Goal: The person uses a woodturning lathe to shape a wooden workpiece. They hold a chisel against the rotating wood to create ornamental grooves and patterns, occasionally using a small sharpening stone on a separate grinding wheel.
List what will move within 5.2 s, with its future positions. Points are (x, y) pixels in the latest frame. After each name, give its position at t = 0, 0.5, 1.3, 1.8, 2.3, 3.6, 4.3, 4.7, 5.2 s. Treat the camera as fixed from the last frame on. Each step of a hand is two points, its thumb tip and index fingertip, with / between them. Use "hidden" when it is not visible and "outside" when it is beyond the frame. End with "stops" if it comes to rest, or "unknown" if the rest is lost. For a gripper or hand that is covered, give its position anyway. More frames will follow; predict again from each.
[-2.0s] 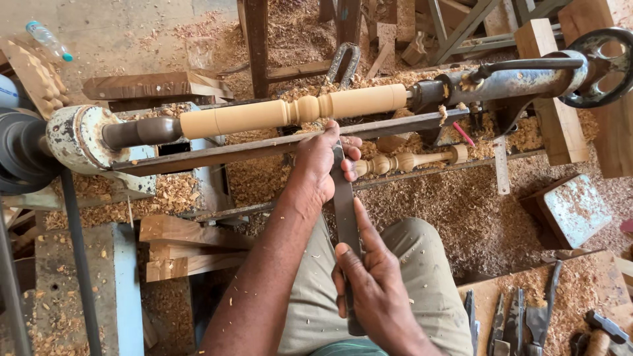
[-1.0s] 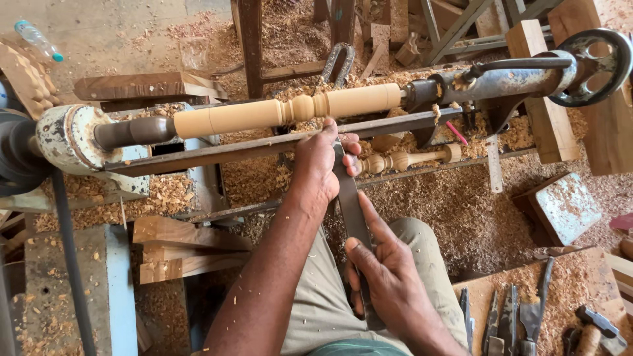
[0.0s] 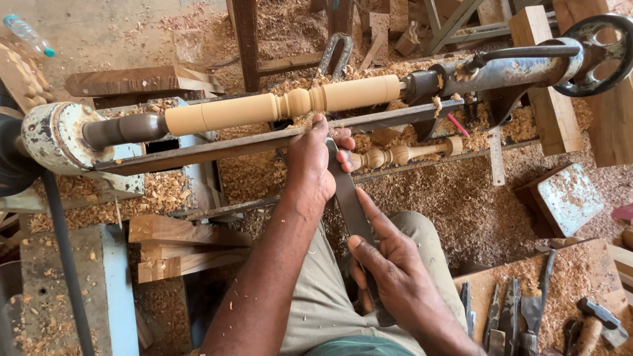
long pointed flat steel chisel: (353, 213) (338, 215) (363, 205) (365, 204) (372, 206) (396, 201) (387, 207) (387, 208) (380, 208)
left hand: (318, 113)/(335, 123) (325, 110)/(344, 129) (319, 115)/(331, 121) (321, 113)/(339, 124) (320, 116)/(344, 128) (329, 121)/(349, 132) stops
right hand: (352, 242)/(359, 194) (332, 241)/(348, 195) (367, 228)/(367, 182) (369, 232)/(369, 185) (381, 235)/(376, 186) (409, 224)/(392, 181) (392, 231)/(385, 183) (393, 231)/(385, 183) (382, 227)/(377, 182)

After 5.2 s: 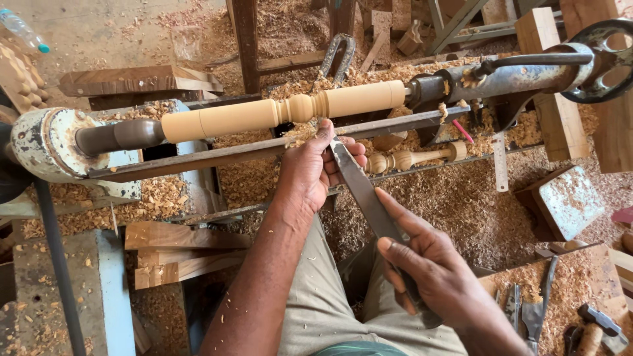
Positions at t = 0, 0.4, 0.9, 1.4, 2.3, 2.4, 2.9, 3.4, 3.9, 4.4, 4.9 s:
long pointed flat steel chisel: (379, 218) (336, 227) (325, 235) (325, 243) (348, 241) (344, 242) (331, 245) (332, 245) (351, 237) (350, 236) (344, 238)
left hand: (327, 122)/(349, 141) (316, 127)/(337, 138) (319, 130)/(339, 148) (322, 134)/(339, 152) (323, 140)/(334, 150) (324, 139)/(335, 148) (331, 138)/(341, 148) (331, 137)/(341, 147) (327, 136)/(340, 148) (322, 137)/(335, 146) (327, 143)/(346, 153)
right hand: (382, 241)/(376, 191) (331, 258)/(343, 202) (313, 261)/(336, 211) (313, 266)/(339, 215) (339, 265)/(351, 215) (334, 266)/(348, 216) (316, 267)/(343, 217) (320, 266)/(346, 218) (345, 260)/(358, 211) (340, 262)/(350, 211) (338, 265)/(354, 214)

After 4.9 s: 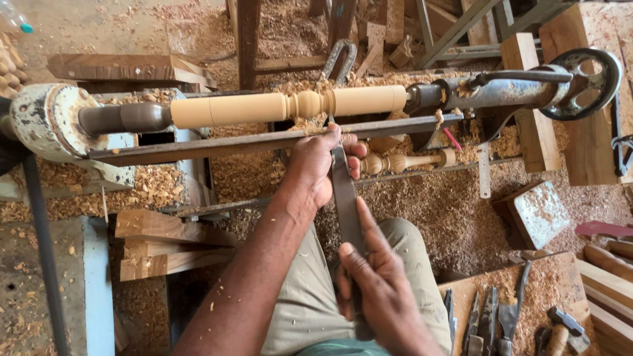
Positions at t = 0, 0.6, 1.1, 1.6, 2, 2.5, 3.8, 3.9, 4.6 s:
long pointed flat steel chisel: (348, 223) (350, 223) (356, 221) (350, 224) (351, 221) (350, 221) (376, 212) stops
right hand: (346, 250)/(360, 199) (345, 247)/(360, 198) (353, 247)/(360, 196) (347, 247)/(358, 199) (346, 245)/(360, 199) (345, 246)/(356, 196) (378, 238)/(380, 189) (381, 237)/(378, 187) (378, 241)/(375, 190)

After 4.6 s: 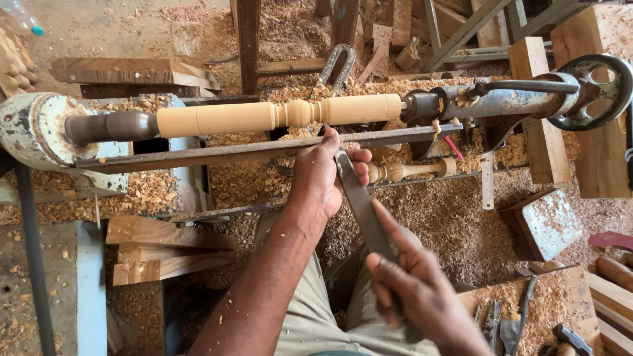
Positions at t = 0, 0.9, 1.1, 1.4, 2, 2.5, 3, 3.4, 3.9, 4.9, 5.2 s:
long pointed flat steel chisel: (371, 229) (363, 230) (361, 231) (359, 232) (333, 246) (357, 234) (348, 243) (329, 257) (309, 260) (303, 260) (324, 256)
left hand: (330, 134)/(344, 139) (328, 134)/(342, 140) (330, 135)/(343, 142) (329, 135)/(341, 141) (333, 133)/(340, 149) (322, 139)/(346, 150) (281, 139)/(294, 144) (282, 136)/(305, 150) (285, 136)/(305, 151) (288, 137)/(304, 148) (286, 143)/(304, 150)
right hand: (373, 261)/(372, 206) (363, 261)/(367, 207) (358, 263)/(365, 207) (358, 265)/(366, 212) (318, 285)/(345, 217) (359, 272)/(364, 212) (350, 268)/(344, 209) (325, 288)/(329, 224) (301, 287)/(319, 227) (294, 286)/(316, 226) (327, 284)/(336, 222)

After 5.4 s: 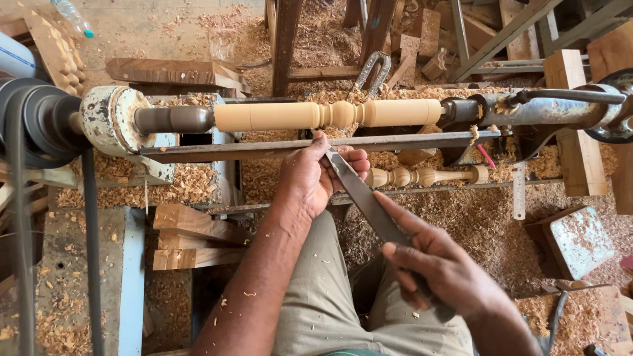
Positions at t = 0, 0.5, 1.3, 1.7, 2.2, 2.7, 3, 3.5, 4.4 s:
long pointed flat steel chisel: (382, 222) (347, 232) (383, 219) (388, 230) (526, 286) (484, 337) (484, 331) stops
wide chisel with wooden handle and blue collar: hidden hidden hidden hidden (440, 335) (440, 335) (446, 337) (429, 290) (389, 180)
left hand: (318, 133)/(338, 140) (322, 127)/(346, 142) (324, 127)/(353, 144) (299, 120)/(296, 119) (376, 186)/(374, 179) (508, 289)/(505, 282) (479, 259)/(475, 254) (435, 263)/(426, 261) (373, 154)/(378, 168)
right hand: (387, 245)/(380, 193) (343, 265)/(356, 209) (391, 245)/(387, 194) (403, 278)/(401, 220) (522, 320)/(535, 293) outside outside outside/(492, 347) (425, 215)/(415, 181)

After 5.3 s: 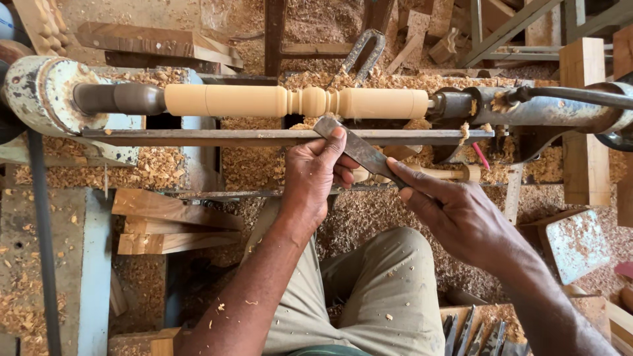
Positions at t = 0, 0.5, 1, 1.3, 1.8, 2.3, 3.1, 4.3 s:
wide chisel with wooden handle and blue collar: (388, 171) (372, 176) (357, 186) (347, 191) (353, 204) (315, 198) (357, 253) (397, 245)
left hand: (339, 132)/(351, 155) (333, 132)/(340, 154) (327, 134)/(333, 153) (322, 134)/(326, 158) (328, 147)/(346, 156) (313, 146)/(325, 161) (358, 259)/(364, 253) outside
right hand: (401, 195)/(392, 159) (384, 202)/(378, 168) (364, 219)/(366, 178) (346, 229)/(356, 188) (350, 199)/(331, 225) (310, 203)/(290, 224) (385, 309)/(369, 335) (386, 333)/(380, 330)

